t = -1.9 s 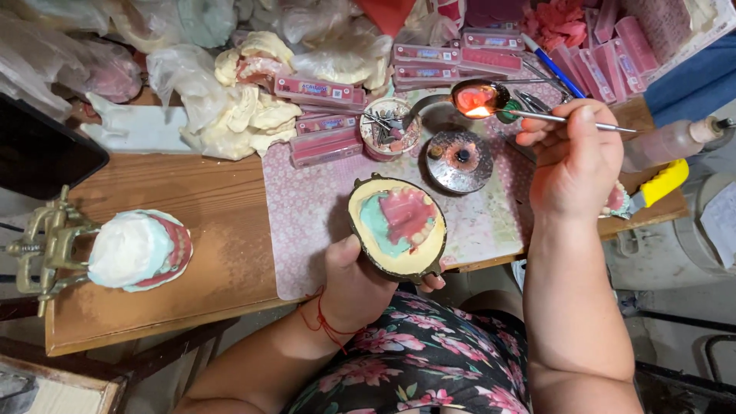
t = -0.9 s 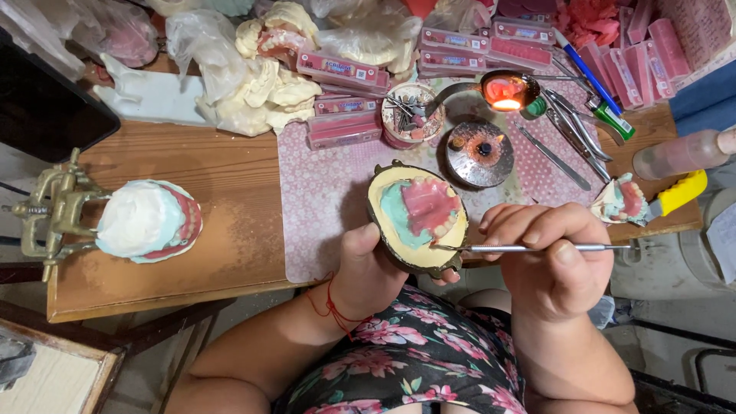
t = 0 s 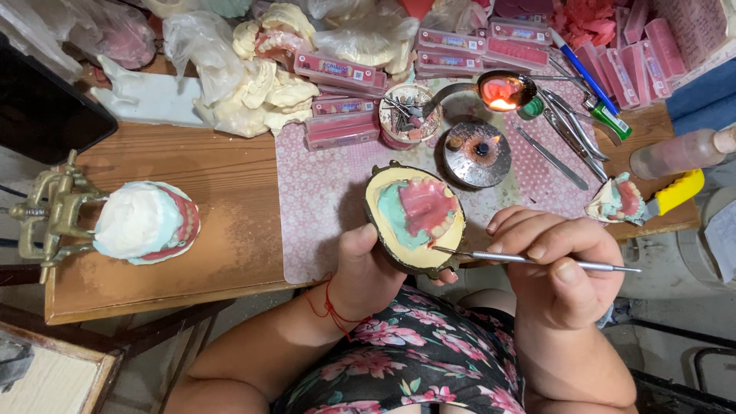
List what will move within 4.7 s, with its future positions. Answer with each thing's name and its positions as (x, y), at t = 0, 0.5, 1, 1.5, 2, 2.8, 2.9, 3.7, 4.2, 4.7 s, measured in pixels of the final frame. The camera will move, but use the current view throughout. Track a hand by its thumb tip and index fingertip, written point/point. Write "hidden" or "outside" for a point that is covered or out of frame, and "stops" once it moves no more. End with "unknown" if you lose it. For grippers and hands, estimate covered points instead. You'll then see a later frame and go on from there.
dental flask with pink wax denture in plaster: (415, 219) (415, 218) (409, 217) (414, 212) (411, 216) (422, 220) (434, 234) outside hidden hidden
thin metal wax carving tool: (537, 260) (537, 256) (643, 188) (529, 186) (541, 186) (541, 199) (541, 199) (541, 199) (541, 199) hidden
left hand: (379, 224)/(440, 204) (375, 228)/(438, 207) (370, 230)/(441, 219) (368, 225)/(441, 212) (363, 230)/(429, 199) (375, 236)/(447, 221) (389, 248)/(456, 226) outside outside unknown
right hand: (555, 267)/(538, 258) (557, 265)/(540, 256) (681, 228)/(658, 193) (546, 196)/(538, 184) (561, 182)/(560, 179) (574, 213)/(587, 227) (583, 251)/(586, 244) outside unknown

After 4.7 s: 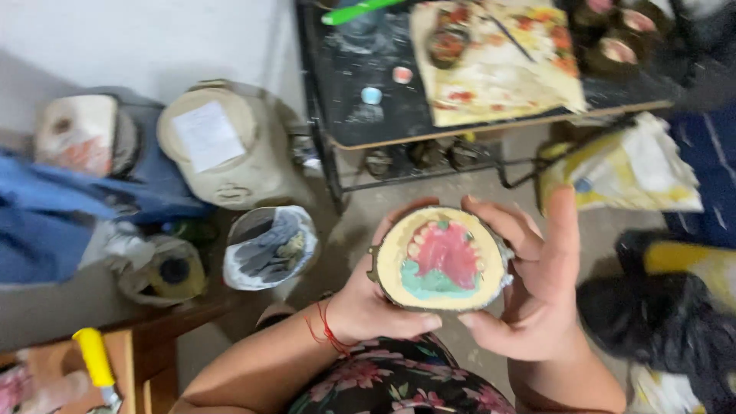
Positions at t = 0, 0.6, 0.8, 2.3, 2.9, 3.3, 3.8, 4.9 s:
dental flask with pink wax denture in plaster: (440, 259) (522, 187) (499, 127) (483, 59) stops
small white pot of orange-pink paste: (403, 75) (403, 75) (403, 75) (403, 75) (394, 40) (444, 47) (459, 68) (456, 90)
thin blue paintbrush: (509, 37) (509, 37) (509, 37) (486, 8) (540, 2) (585, 12) (534, 41) (498, 41)
left hand: (438, 320)/(429, 203) (516, 234)/(522, 141) (486, 174)/(505, 99) (400, 66)/(388, 36) (404, 48)/(394, 29) (455, 50)/(448, 30) (464, 72)/(465, 46) (460, 86)/(461, 68)
right hand: (460, 314)/(562, 195) (518, 232)/(649, 91) (501, 176)/(641, 6) (495, 36)/(495, 20) (531, 10)/outside (569, 6)/(555, 16) (518, 39)/(508, 43) (475, 45)/(475, 45)

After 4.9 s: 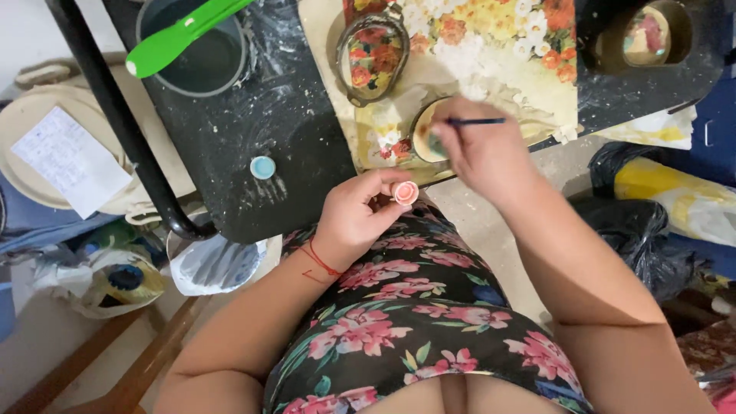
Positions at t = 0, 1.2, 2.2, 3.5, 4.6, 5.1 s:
small white pot of orange-pink paste: (405, 192) (395, 203) (406, 186) (404, 191) (419, 201) (424, 200)
thin blue paintbrush: (468, 122) (456, 34) (495, 231) (469, 190) (522, 185) (537, 178)
left hand: (409, 200)/(409, 172) (398, 215)/(399, 190) (410, 196)/(406, 162) (410, 205)/(408, 170) (422, 211)/(426, 179) (427, 209)/(431, 177)
right hand: (430, 127)/(431, 121) (439, 54)/(438, 55) (446, 218)/(436, 206) (440, 168)/(435, 163) (486, 170)/(472, 164) (507, 162)/(495, 160)

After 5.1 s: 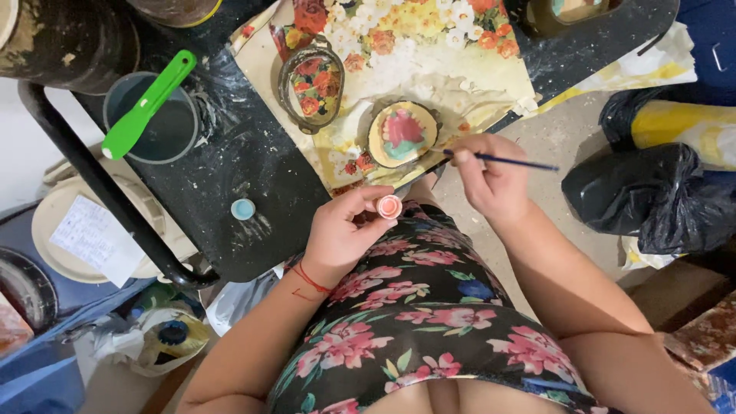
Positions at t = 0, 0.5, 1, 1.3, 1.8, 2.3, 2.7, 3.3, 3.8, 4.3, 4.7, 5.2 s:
small white pot of orange-pink paste: (389, 207) (396, 207) (396, 205) (402, 199) (410, 193) (404, 192) (399, 192) (399, 192) (400, 194) (400, 187) (399, 189) (382, 190)
thin blue paintbrush: (492, 159) (464, 154) (513, 142) (482, 192) (487, 240) (505, 151) (507, 149) (512, 148) (507, 172) (513, 207) (472, 225) (459, 68)
left hand: (393, 214)/(388, 184) (400, 215)/(395, 185) (400, 217)/(397, 185) (406, 213)/(403, 180) (413, 209)/(410, 174) (408, 206)/(404, 174) (404, 205)/(402, 172) (405, 205)/(402, 173) (404, 206)/(404, 176) (406, 202)/(401, 168) (401, 199)/(398, 168) (388, 203)/(385, 177)
right hand: (458, 151)/(449, 152) (435, 145)/(434, 145) (479, 136)/(469, 138) (453, 179)/(445, 175) (451, 230)/(437, 217) (478, 139)/(462, 138) (472, 138)/(455, 142) (475, 138)/(462, 147) (469, 158)/(456, 154) (470, 196)/(455, 184) (428, 213)/(415, 207) (429, 74)/(425, 93)

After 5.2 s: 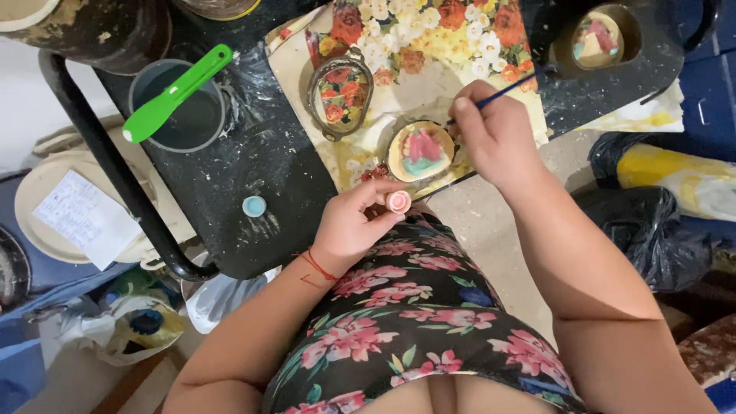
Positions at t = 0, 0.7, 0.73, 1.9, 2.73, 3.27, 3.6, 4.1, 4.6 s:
thin blue paintbrush: (491, 98) (492, 76) (493, 77) (482, 242) (448, 73) (392, 80) (467, 64) (513, 137) (506, 209)
left hand: (403, 216)/(404, 190) (398, 218)/(398, 191) (398, 218)/(398, 191) (407, 214)/(402, 182) (390, 221)/(390, 194) (392, 225)/(392, 199) (391, 224)/(388, 200) (399, 224)/(400, 193) (403, 225)/(404, 193)
right hand: (462, 100)/(454, 116) (460, 78)/(454, 93) (458, 84)/(452, 99) (439, 231)/(428, 221) (415, 95)/(423, 106) (375, 104)/(387, 119) (437, 75)/(438, 97) (475, 130)/(467, 142) (475, 196)/(463, 187)

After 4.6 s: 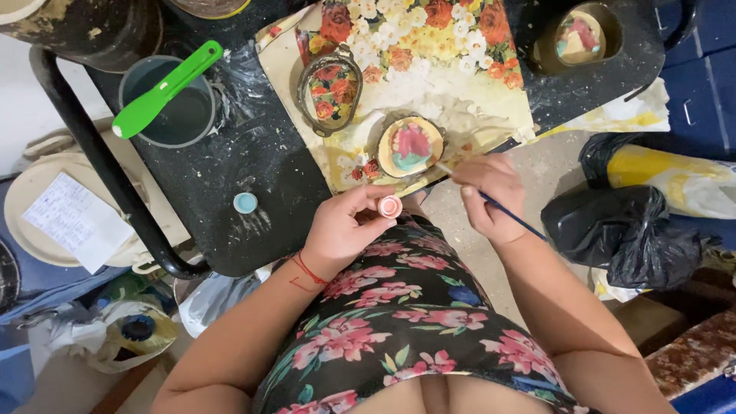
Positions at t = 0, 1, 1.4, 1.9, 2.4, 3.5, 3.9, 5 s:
small white pot of orange-pink paste: (390, 207) (390, 215) (392, 218) (390, 209) (384, 208) (372, 214) stops
thin blue paintbrush: (492, 201) (484, 195) (481, 189) (482, 221) (465, 211) (371, 99) (400, 121) (389, 68)
left hand: (393, 218)/(393, 187) (391, 227)/(391, 195) (395, 229)/(396, 197) (395, 221)/(394, 187) (388, 217)/(386, 186) (376, 226)/(375, 195) (380, 225)/(378, 194) (377, 230)/(376, 202)
right hand: (462, 188)/(451, 181) (458, 179)/(444, 181) (441, 176)/(437, 175) (448, 211)/(443, 194) (430, 209)/(422, 202) (357, 138)/(370, 142) (371, 143)/(384, 145) (370, 97)/(385, 109)

